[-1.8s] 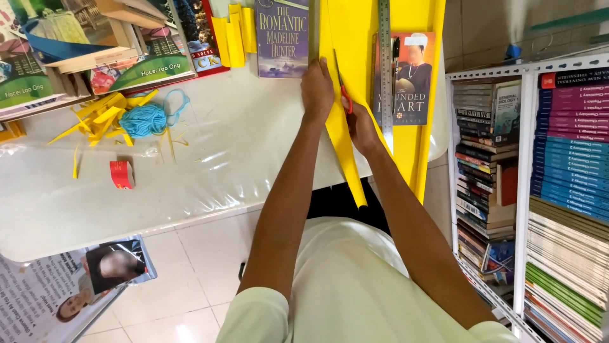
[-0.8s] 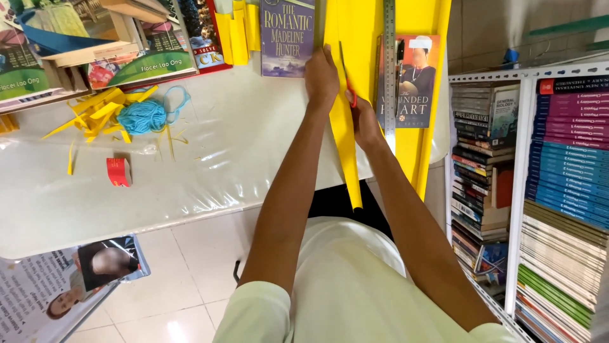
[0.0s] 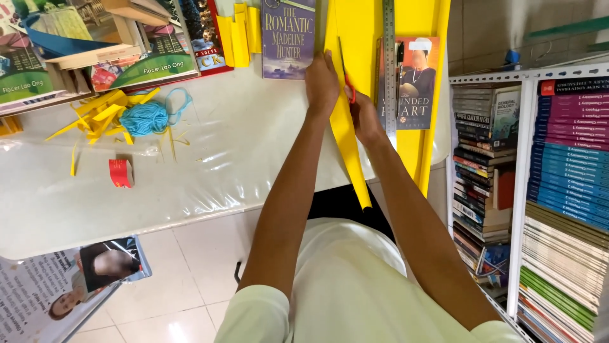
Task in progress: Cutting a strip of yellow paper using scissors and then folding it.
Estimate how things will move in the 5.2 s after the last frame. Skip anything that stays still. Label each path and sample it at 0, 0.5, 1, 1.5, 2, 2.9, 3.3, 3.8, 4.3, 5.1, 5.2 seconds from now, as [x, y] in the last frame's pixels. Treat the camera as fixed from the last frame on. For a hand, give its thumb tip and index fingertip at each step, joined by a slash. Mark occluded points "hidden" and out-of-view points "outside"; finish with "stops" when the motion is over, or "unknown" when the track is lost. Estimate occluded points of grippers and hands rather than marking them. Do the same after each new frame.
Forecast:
red-handled scissors: [347, 79] [340, 68] [336, 58] [334, 51] [333, 47] [323, 33] [316, 16] [363, 171] [337, 206] outside outside
long yellow paper strip: [344, 129] [342, 122] [342, 118] [343, 118] [343, 117] [339, 113] [331, 112] [309, 111] [313, 148] [281, 132] [270, 125]
left hand: [327, 51]/[330, 64] [326, 49]/[330, 64] [326, 48]/[330, 64] [326, 50]/[330, 65] [326, 53]/[330, 65] [324, 57]/[327, 63] [317, 77]/[320, 81] [289, 79]/[298, 75] [294, 109]/[295, 97] [210, 43]/[203, 30] [174, 17]/[169, 1]
right hand: [348, 87]/[340, 88] [346, 76]/[337, 81] [344, 66]/[332, 69] [344, 61]/[344, 73] [343, 56]/[342, 70] [338, 39]/[343, 60] [333, 21]/[338, 43] [365, 154]/[361, 150] [337, 174]/[340, 172] [327, 194]/[325, 189] [335, 202]/[333, 199]

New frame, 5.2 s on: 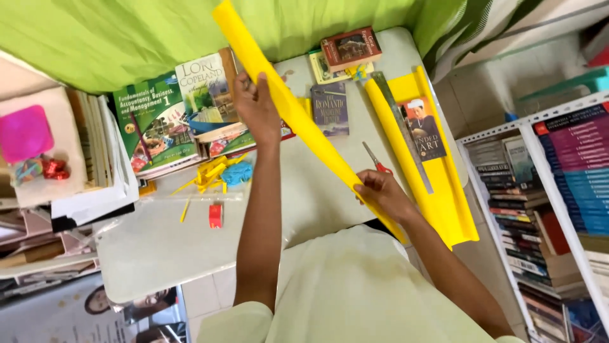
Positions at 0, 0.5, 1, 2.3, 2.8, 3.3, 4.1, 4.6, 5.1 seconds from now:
long yellow paper strip: [306, 129] [302, 120] [356, 106] [355, 153] [325, 188] [377, 176] [380, 172] [367, 177] [358, 169]
small folded yellow paper piece: [286, 108] [286, 108] [286, 108] [286, 108] [286, 108] [286, 108] [321, 115] [352, 132] [345, 141]
left hand: [262, 74]/[259, 69] [259, 66]/[256, 63] [353, 97]/[351, 102] [345, 118]/[345, 105] [289, 154]/[296, 155] [303, 135]/[298, 124] [324, 135]/[318, 128] [360, 165]/[359, 156] [341, 131]/[341, 127]
right hand: [355, 187]/[354, 187] [378, 209]/[375, 205] [363, 93]/[359, 90] [358, 139]/[358, 138] [322, 180]/[324, 182] [378, 165]/[377, 169] [378, 158]/[385, 146] [366, 155]/[362, 143] [360, 162]/[360, 146]

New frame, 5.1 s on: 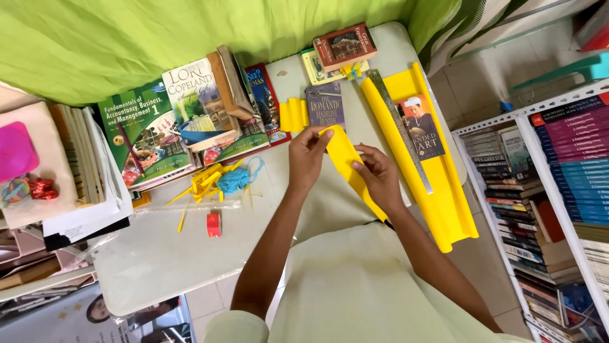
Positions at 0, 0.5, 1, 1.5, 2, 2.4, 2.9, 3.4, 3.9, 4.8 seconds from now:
long yellow paper strip: [352, 171] [359, 186] [381, 173] [356, 175] [346, 173] [348, 166] [348, 167] [352, 168] [355, 168] [359, 176]
small folded yellow paper piece: [338, 145] [345, 158] [352, 167] hidden hidden hidden hidden hidden hidden hidden
left hand: [333, 133]/[333, 129] [332, 135]/[336, 134] [347, 153]/[342, 150] [348, 124]/[339, 119] [342, 116]/[341, 111] [339, 106]/[337, 115] [340, 106]/[340, 105] [338, 106]/[338, 103] [351, 135]/[349, 127] [346, 142]/[347, 135]
right hand: [354, 164]/[354, 147] [358, 177]/[354, 155] [373, 140]/[379, 137] [354, 155]/[346, 149] [352, 146]/[348, 139] [350, 137]/[345, 132] [348, 139]/[343, 135] [349, 143]/[343, 142] [355, 140]/[350, 135] [362, 141]/[358, 134]

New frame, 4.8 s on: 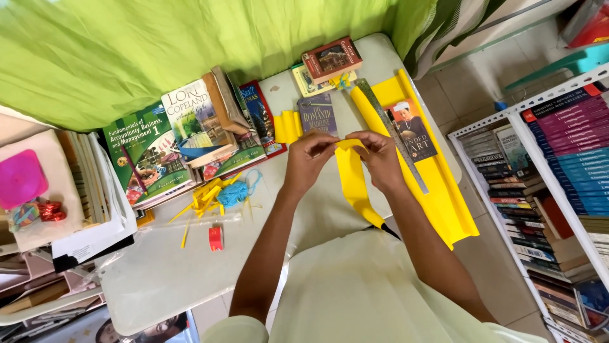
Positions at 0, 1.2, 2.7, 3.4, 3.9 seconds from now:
long yellow paper strip: [352, 179] [360, 177] [358, 175] [348, 166] [342, 163]
left hand: [336, 148]/[337, 141] [341, 149]/[338, 151] [341, 145]/[340, 137] [324, 131]/[321, 133] [324, 131]/[326, 128]

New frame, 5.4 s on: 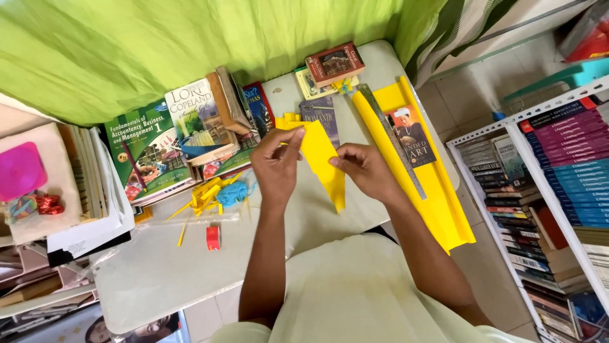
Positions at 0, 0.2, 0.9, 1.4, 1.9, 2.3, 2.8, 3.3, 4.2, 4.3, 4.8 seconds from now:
long yellow paper strip: [324, 162] [323, 158] [330, 157] [328, 167] [331, 170] [341, 180] [349, 181] [344, 155] [362, 171] [363, 171] [354, 168]
left hand: [303, 135]/[303, 130] [303, 137]/[301, 132] [323, 153]/[320, 158] [310, 131]/[311, 130] [317, 130]/[317, 126] [343, 148]/[339, 144] [339, 149]/[337, 148] [325, 127]/[325, 122] [343, 159]/[346, 146] [344, 159]/[348, 148] [336, 148]/[337, 148]
right hand: [334, 161]/[331, 163] [331, 159]/[329, 162] [339, 151]/[334, 152] [334, 163]/[331, 165] [337, 163]/[335, 166] [351, 147]/[350, 144] [363, 147]/[366, 146] [356, 157]/[352, 158] [365, 156]/[362, 147] [365, 154]/[363, 147] [370, 146]/[364, 130]

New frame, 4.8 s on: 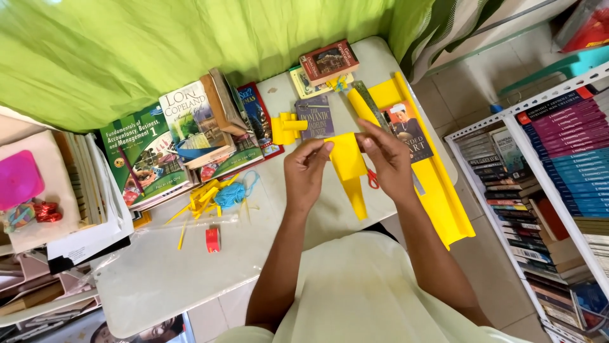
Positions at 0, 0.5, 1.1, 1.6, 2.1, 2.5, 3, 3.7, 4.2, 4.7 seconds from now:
long yellow paper strip: [349, 166] [344, 170] [344, 171] [342, 166] [333, 149] [329, 140] [333, 139] [336, 143] [339, 155] [348, 163]
left hand: [331, 146]/[331, 146] [335, 145]/[336, 141] [339, 137]/[343, 134] [321, 123]/[323, 116] [317, 122]/[324, 115] [312, 119]/[316, 110] [322, 125]/[325, 114] [324, 131]/[331, 125] [318, 128]/[318, 123] [333, 136]/[330, 136]
right hand: [365, 143]/[358, 127] [350, 152]/[345, 144] [347, 158]/[345, 158] [347, 160]/[343, 157] [350, 151]/[350, 136] [345, 153]/[342, 145] [349, 148]/[347, 139] [350, 147]/[354, 125] [351, 149]/[352, 147] [357, 147]/[355, 136]

